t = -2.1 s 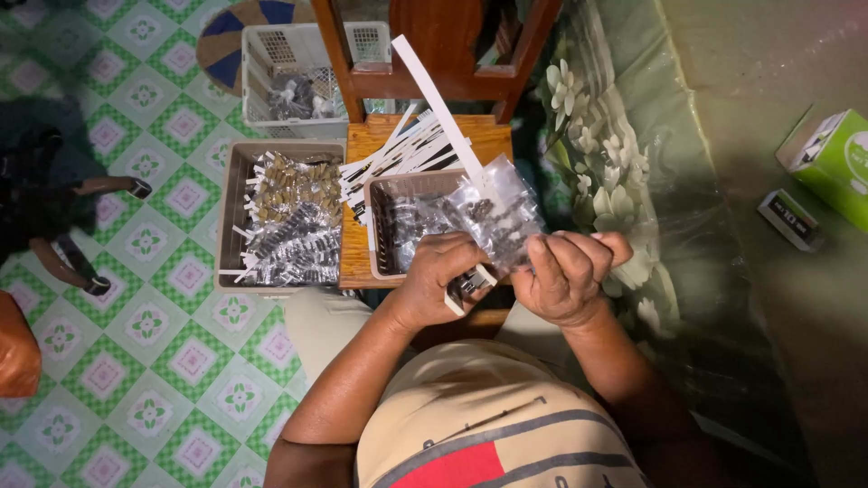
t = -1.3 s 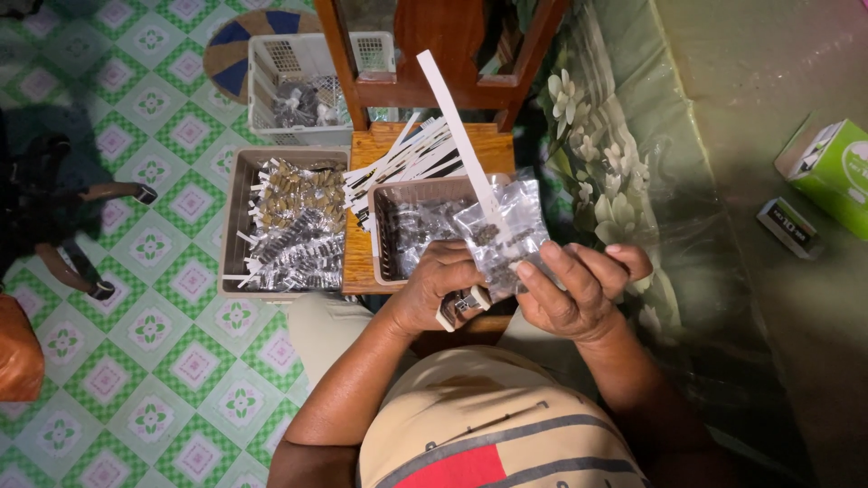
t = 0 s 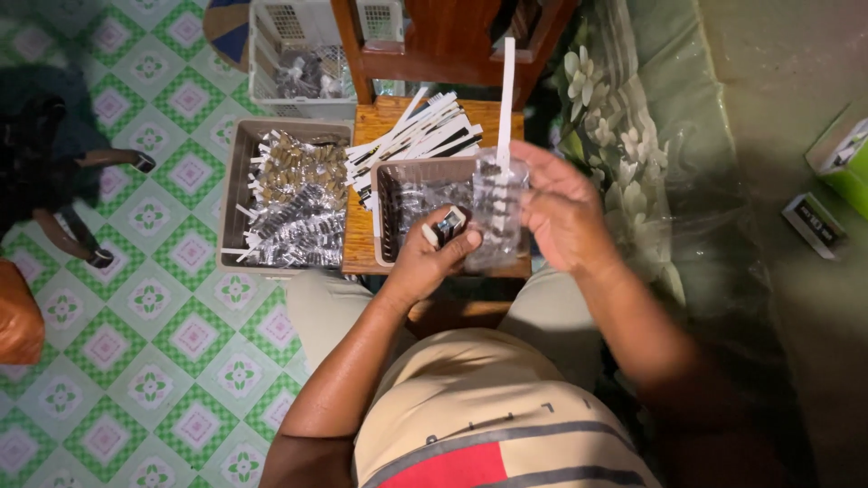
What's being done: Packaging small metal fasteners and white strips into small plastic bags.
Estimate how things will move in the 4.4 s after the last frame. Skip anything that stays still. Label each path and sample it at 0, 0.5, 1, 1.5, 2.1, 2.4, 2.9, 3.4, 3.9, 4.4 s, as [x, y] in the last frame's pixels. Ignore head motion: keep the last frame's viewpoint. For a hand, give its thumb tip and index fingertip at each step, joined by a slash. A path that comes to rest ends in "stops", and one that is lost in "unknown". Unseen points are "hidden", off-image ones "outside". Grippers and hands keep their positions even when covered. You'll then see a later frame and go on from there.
white strip with small plastic packets: [500, 197] [528, 182] [555, 175] [551, 179] [543, 155] [550, 158] [568, 148] [564, 145] [560, 159] [539, 155]
small stapler: [445, 226] [439, 177] [487, 168] [500, 151] [485, 133] [495, 133] [504, 142] [513, 161] [510, 159] [482, 138]
left hand: [480, 236]/[475, 229] [478, 179]/[474, 166] [533, 182]/[517, 144] [549, 168]/[531, 144] [533, 128]/[516, 133] [542, 127]/[525, 129] [554, 157]/[534, 117] [564, 190]/[530, 96] [559, 183]/[532, 111] [546, 132]/[519, 117]
right hand: [524, 199]/[517, 144] [549, 179]/[531, 138] [569, 155]/[554, 135] [565, 150]/[543, 142] [554, 193]/[547, 105] [553, 165]/[552, 97] [571, 128]/[566, 97] [562, 139]/[562, 92] [563, 134]/[556, 109] [562, 201]/[555, 91]

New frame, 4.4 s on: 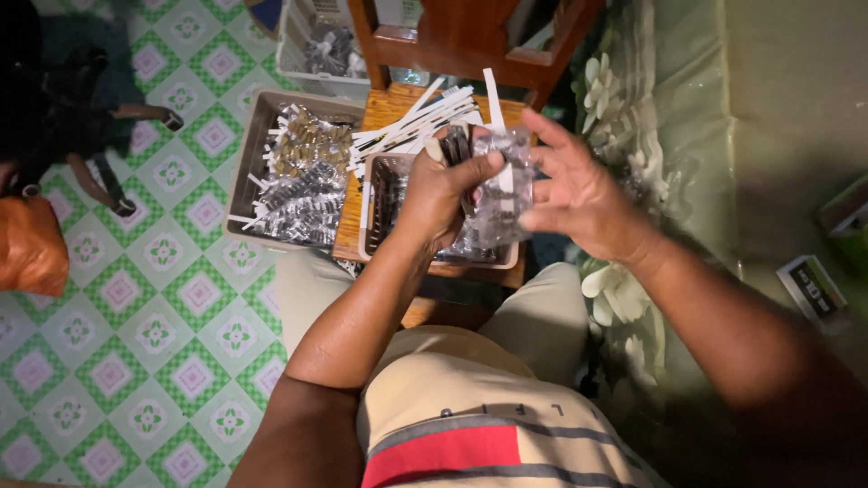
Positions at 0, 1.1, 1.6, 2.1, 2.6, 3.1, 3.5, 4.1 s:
white strip with small plastic packets: [503, 176] [530, 185] [512, 183] [497, 184] [521, 191] [521, 184] [506, 184] [501, 183]
small stapler: [449, 149] [480, 187] [464, 161] [447, 152] [458, 178] [475, 184] [454, 157] [448, 153]
left hand: [514, 153]/[493, 130] [526, 227]/[490, 121] [516, 179]/[485, 130] [497, 153]/[478, 129] [504, 213]/[475, 116] [522, 215]/[480, 116] [509, 173]/[481, 124] [499, 154]/[478, 125]
right hand: [516, 230]/[526, 110] [531, 160]/[526, 148] [529, 169]/[512, 152] [509, 219]/[500, 166] [524, 165]/[524, 149] [526, 166]/[526, 155] [508, 217]/[506, 139] [507, 212]/[502, 157]

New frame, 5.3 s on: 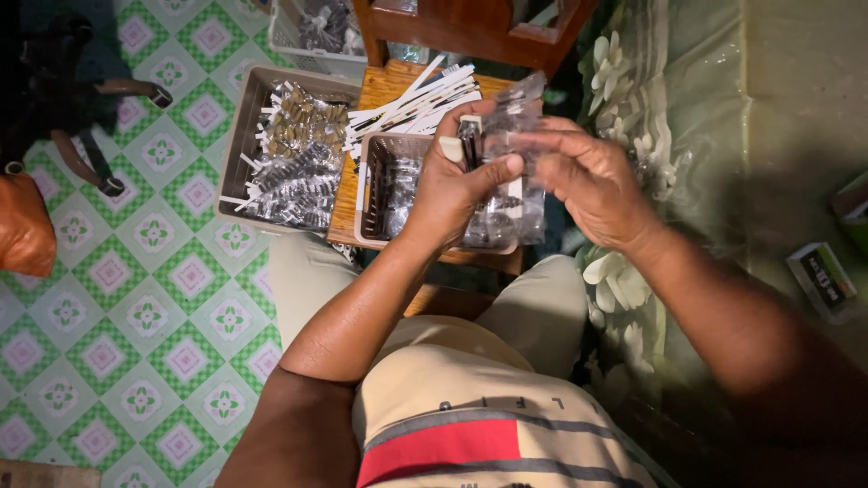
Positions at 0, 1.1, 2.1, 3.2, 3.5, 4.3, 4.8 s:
white strip with small plastic packets: [518, 160] [509, 172] [534, 116] [616, 83] [609, 83] [575, 90] [574, 100]
small stapler: [464, 144] [460, 140] [481, 170] hidden hidden hidden hidden
single small plastic packet: hidden hidden hidden hidden hidden [465, 173] [461, 156]
left hand: [524, 164]/[491, 101] [507, 148]/[487, 113] [515, 180]/[517, 145] [448, 210]/[444, 188] [456, 184]/[448, 165] [472, 189]/[465, 178] [459, 142]/[448, 122]
right hand: [528, 159]/[509, 131] [522, 183]/[520, 121] [607, 132]/[593, 119] [612, 107]/[629, 73] [608, 101]/[621, 64] [576, 124]/[589, 94] [578, 127]/[592, 90]

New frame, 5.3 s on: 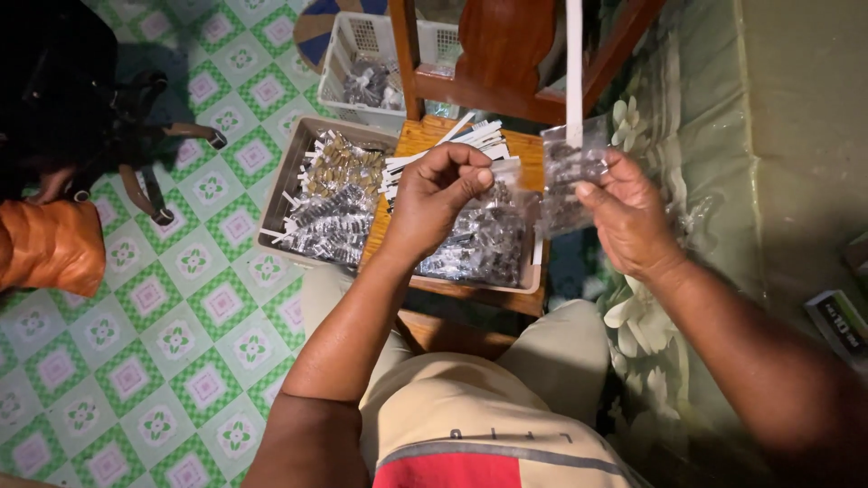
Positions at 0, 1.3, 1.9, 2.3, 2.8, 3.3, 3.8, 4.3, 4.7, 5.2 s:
white strip with small plastic packets: [574, 163] [560, 186] [552, 188] [558, 191] [567, 184] [562, 188] [570, 185] [572, 189] [582, 194] [578, 202]
single small plastic packet: [498, 184] [564, 150] [551, 152] [566, 160] [566, 196] [545, 185] [565, 174] [567, 179] [579, 186] [575, 196]
left hand: [495, 177]/[489, 162] [563, 131]/[562, 125] [543, 135]/[531, 35] [564, 138]/[551, 18] [555, 182]/[604, 57] [530, 163]/[586, 60] [566, 152]/[553, 11] [570, 152]/[554, 11] [588, 164]/[585, 22] [586, 171]/[604, 43]
right hand: [579, 186]/[591, 157] [562, 193]/[567, 164] [560, 204]/[555, 177] [560, 218]/[556, 174] [556, 199]/[559, 170] [559, 198]/[561, 174] [563, 199]/[563, 170] [583, 198]/[562, 175] [577, 192]/[572, 178] [580, 193]/[583, 188]

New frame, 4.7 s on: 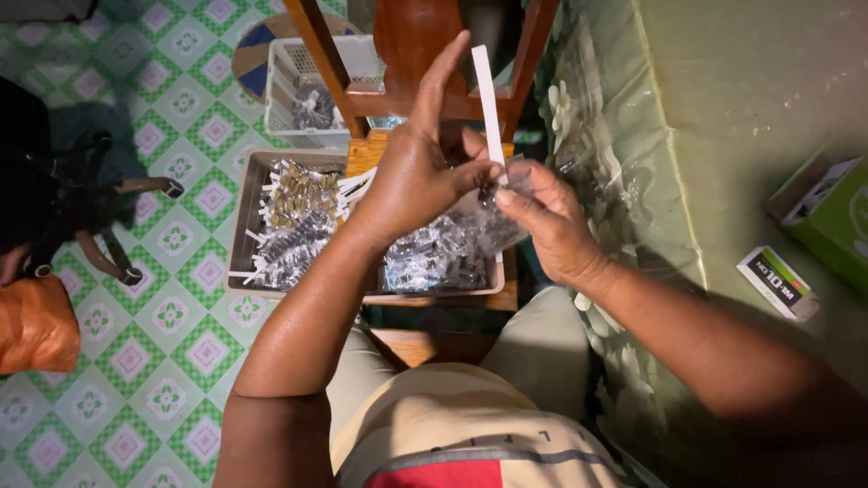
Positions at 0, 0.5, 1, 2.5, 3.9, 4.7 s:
white strip with small plastic packets: [500, 201] [503, 207] [500, 205] [503, 191] [514, 179] [518, 174]
single small plastic packet: [496, 192] [499, 201] [498, 197] [502, 187] [509, 179] [516, 170]
left hand: [499, 170]/[458, 37] [502, 176]/[482, 53] [495, 170]/[477, 63] [500, 166]/[475, 52] [45, 224]/[56, 233] [417, 252]/[418, 246]
right hand: [499, 197]/[493, 184] [508, 195]/[510, 190] [507, 196]/[507, 186] [511, 189]/[509, 181] [515, 165]/[516, 159] [522, 162]/[520, 155]

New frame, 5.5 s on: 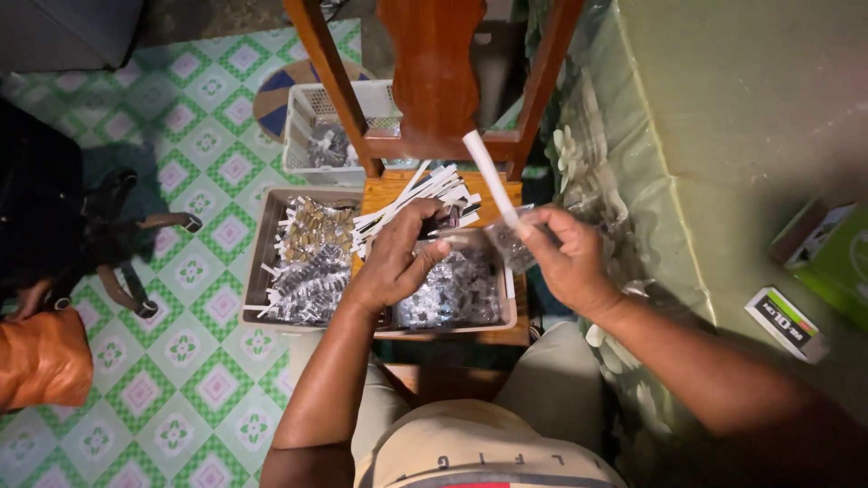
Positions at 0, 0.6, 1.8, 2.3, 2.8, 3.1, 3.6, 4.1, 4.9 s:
white strip with small plastic packets: [513, 230] [501, 246] [504, 260] [504, 259] [502, 266] [504, 268] [502, 254] [515, 245] [518, 248]
small stapler: [441, 222] [434, 253] [477, 250] [480, 248] [478, 250] [481, 252] [461, 244] [439, 236] [443, 230]
single small plastic packet: [510, 232] [497, 249] hidden hidden hidden hidden [500, 258] [511, 247] [514, 246]
left hand: [445, 247]/[441, 214] [453, 274]/[441, 227] [487, 265]/[476, 237] [493, 262]/[481, 232] [488, 264]/[474, 246] [500, 267]/[483, 246] [478, 262]/[463, 235] [453, 255]/[438, 233] [456, 246]/[440, 223]
right hand: [523, 226]/[521, 222] [515, 241]/[510, 236] [507, 251]/[501, 248] [508, 250]/[503, 247] [503, 268]/[505, 230] [508, 260]/[504, 234] [501, 258]/[501, 208] [512, 243]/[514, 216] [513, 239]/[524, 221]

